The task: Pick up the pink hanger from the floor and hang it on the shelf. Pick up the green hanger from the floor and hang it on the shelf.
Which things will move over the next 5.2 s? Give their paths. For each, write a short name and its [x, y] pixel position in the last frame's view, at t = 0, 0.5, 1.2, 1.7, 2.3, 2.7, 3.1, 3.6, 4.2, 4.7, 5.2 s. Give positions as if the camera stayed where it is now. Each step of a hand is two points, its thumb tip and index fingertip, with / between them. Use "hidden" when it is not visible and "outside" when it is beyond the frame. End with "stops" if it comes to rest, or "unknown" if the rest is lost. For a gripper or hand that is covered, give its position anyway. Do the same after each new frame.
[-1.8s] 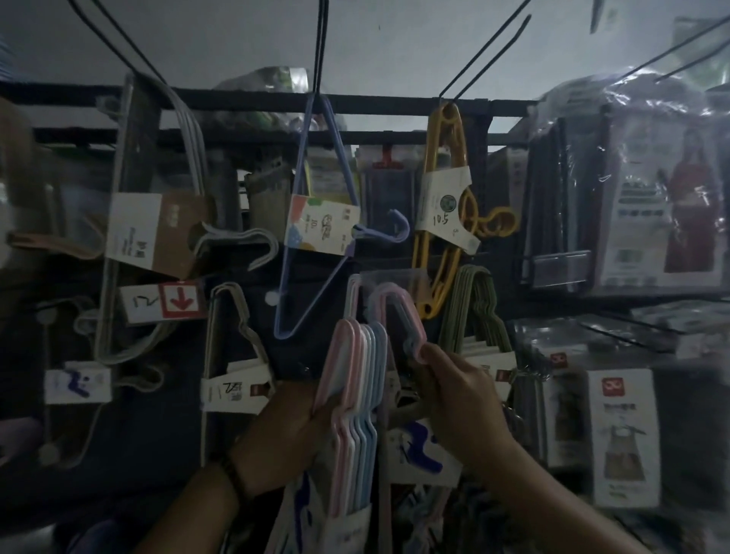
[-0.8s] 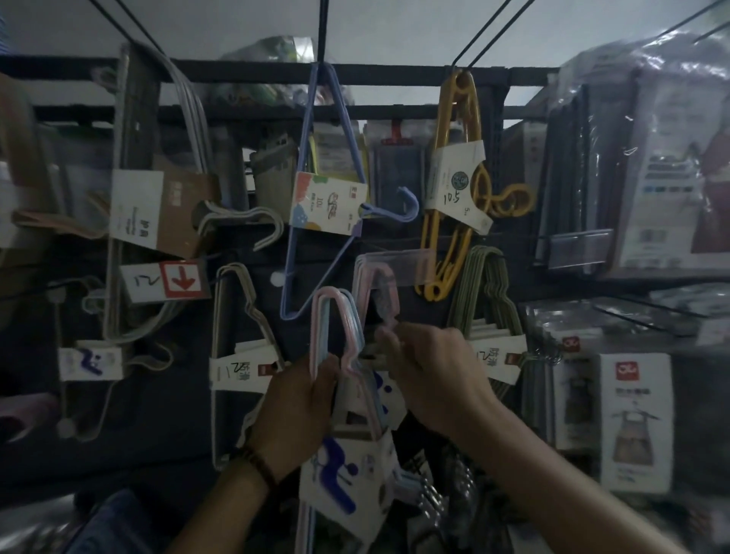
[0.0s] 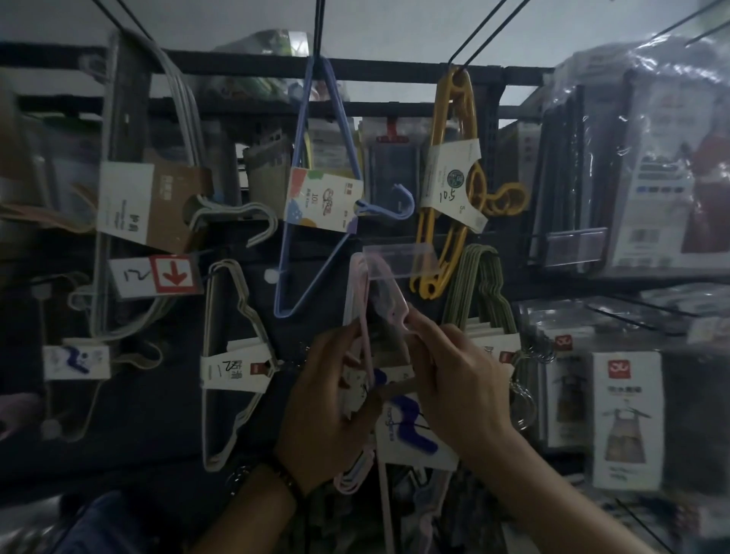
pink and blue hanger bundle: [401, 414] [391, 396] [387, 389] hidden hidden hidden hidden hidden hidden hidden hidden
left hand: [384, 380]/[359, 319] [377, 368]/[364, 312] outside/[278, 542] unknown
right hand: [416, 336]/[409, 310] [411, 332]/[410, 307] [336, 467]/[338, 457] unknown

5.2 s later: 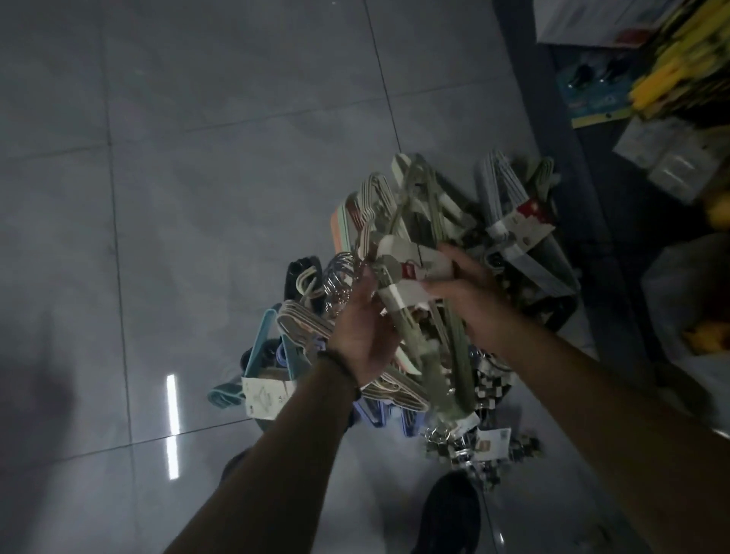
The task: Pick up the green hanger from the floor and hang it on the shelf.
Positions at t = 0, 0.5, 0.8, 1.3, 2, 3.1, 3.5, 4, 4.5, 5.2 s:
green hanger bundle: [416, 280] [406, 277] [405, 272] [385, 277] [530, 337] [510, 313] outside hidden hidden hidden
cream hanger bundle: [376, 228] [390, 295] [395, 292] [396, 305] [521, 360] [502, 343] hidden hidden hidden hidden
peach and mint hanger bundle: [344, 231] [344, 231] [344, 231] [360, 269] [389, 338] [362, 348] [359, 369] [359, 369] hidden hidden
left hand: [369, 265]/[400, 270] [417, 298]/[383, 312] [408, 297]/[393, 310] [404, 335]/[441, 340] [411, 349]/[427, 383] [410, 336]/[417, 352] unknown
right hand: [417, 285]/[428, 247] [424, 305]/[423, 295] [431, 320]/[433, 291] [416, 342]/[445, 305] [539, 352]/[532, 364] [520, 348]/[536, 382] unknown

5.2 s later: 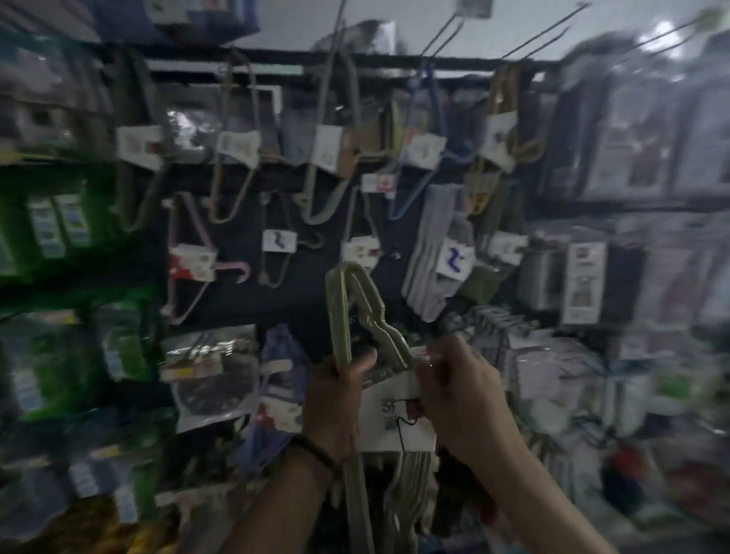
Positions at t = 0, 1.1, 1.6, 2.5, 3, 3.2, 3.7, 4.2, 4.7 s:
green hanger bundle: [390, 414] [580, 283] [565, 281] [523, 259] [515, 249] stops
cream hanger bundle: [367, 414] [534, 284] [510, 271] [530, 265] [522, 256] [501, 256] [417, 282] [389, 264] [393, 259]
left hand: [380, 351]/[384, 363] [536, 233]/[539, 227] [538, 223]/[533, 223] [539, 222]/[549, 211] [505, 213]/[517, 204] [479, 213]/[491, 206] [392, 228]/[392, 235] [378, 201]/[369, 179] [378, 209]/[372, 177]
right hand: [421, 363]/[430, 364] [595, 210]/[591, 224] [570, 233]/[564, 229] [543, 217]/[541, 211] [529, 212]/[534, 214] [524, 203]/[528, 217] [417, 248]/[410, 223] [392, 232]/[387, 213] [398, 224]/[393, 212]

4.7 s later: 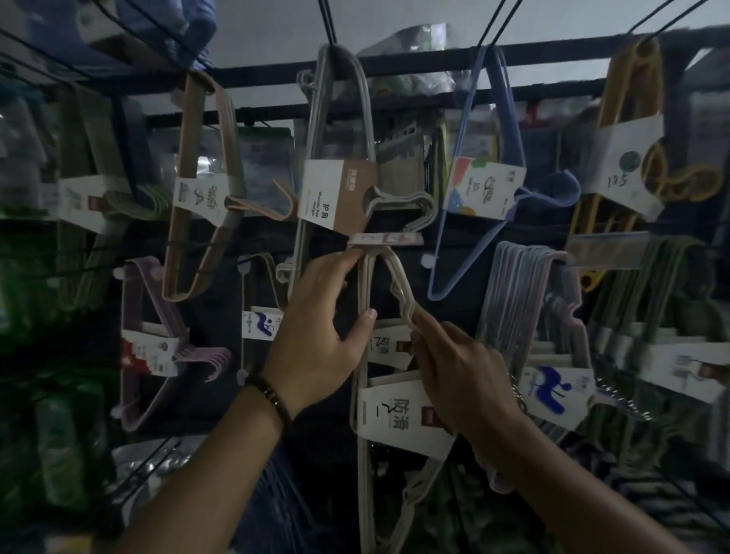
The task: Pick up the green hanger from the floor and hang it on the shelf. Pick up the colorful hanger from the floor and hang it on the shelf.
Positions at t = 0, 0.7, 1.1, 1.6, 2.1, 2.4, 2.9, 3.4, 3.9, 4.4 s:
cream hanger bundle: [401, 414] [390, 362] [386, 347] [350, 412] hidden hidden hidden hidden hidden hidden
left hand: [372, 309]/[360, 247] [394, 362]/[375, 313] [381, 405]/[369, 395] outside unknown
right hand: [417, 336]/[412, 307] [406, 313]/[407, 315] [394, 322]/[395, 314] outside unknown

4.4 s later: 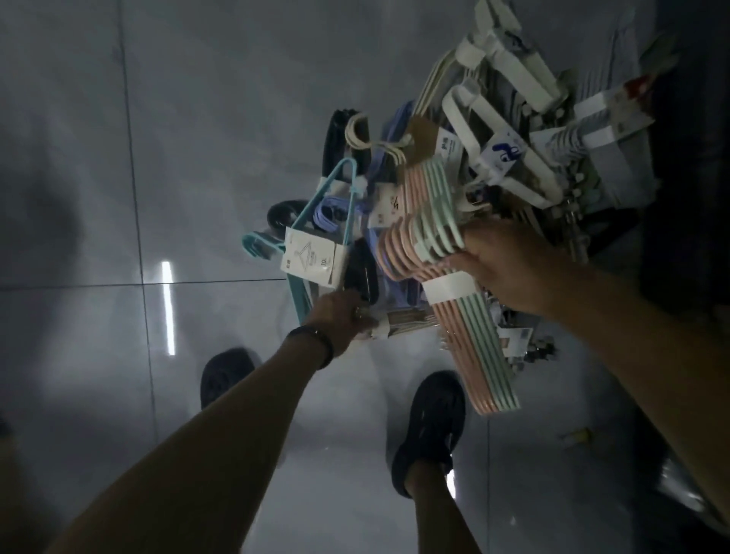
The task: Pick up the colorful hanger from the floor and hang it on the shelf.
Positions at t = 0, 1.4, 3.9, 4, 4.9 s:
peach and mint hanger bundle: [451, 286] [485, 293] outside hidden hidden
beige hanger bundle: [382, 323] [414, 207] hidden hidden hidden
left hand: [373, 320]/[363, 309] [426, 317]/[412, 259] unknown

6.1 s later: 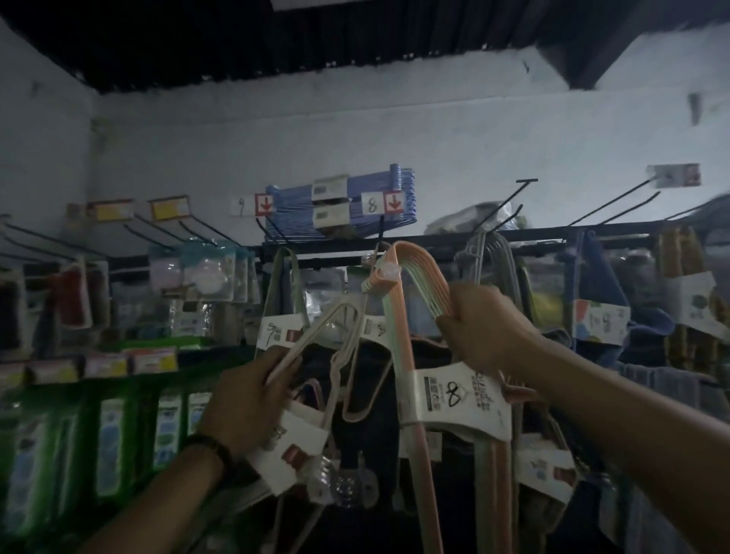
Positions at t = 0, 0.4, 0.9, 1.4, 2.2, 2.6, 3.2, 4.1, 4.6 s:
peach and mint hanger bundle: [454, 402] [408, 339] [396, 321] [385, 327] [379, 331] stops
beige hanger bundle: [291, 445] [290, 427] [326, 393] [331, 387] [494, 463] outside [622, 527] [616, 515] [563, 477]
left hand: [292, 361]/[302, 363] [322, 343]/[341, 340] [353, 316]/[367, 312] [324, 318]/[330, 333] [447, 377]/[450, 384] [541, 462]/[553, 466] [578, 455]/[572, 434] [576, 435]/[583, 450] [562, 464]/[531, 403]
right hand: [445, 315]/[450, 319] [413, 278]/[413, 271] [404, 245]/[409, 243] [394, 277]/[398, 272] [483, 394]/[483, 371] [584, 488]/[577, 459] [617, 455]/[607, 433] [598, 443]/[599, 443] [555, 447]/[553, 431]

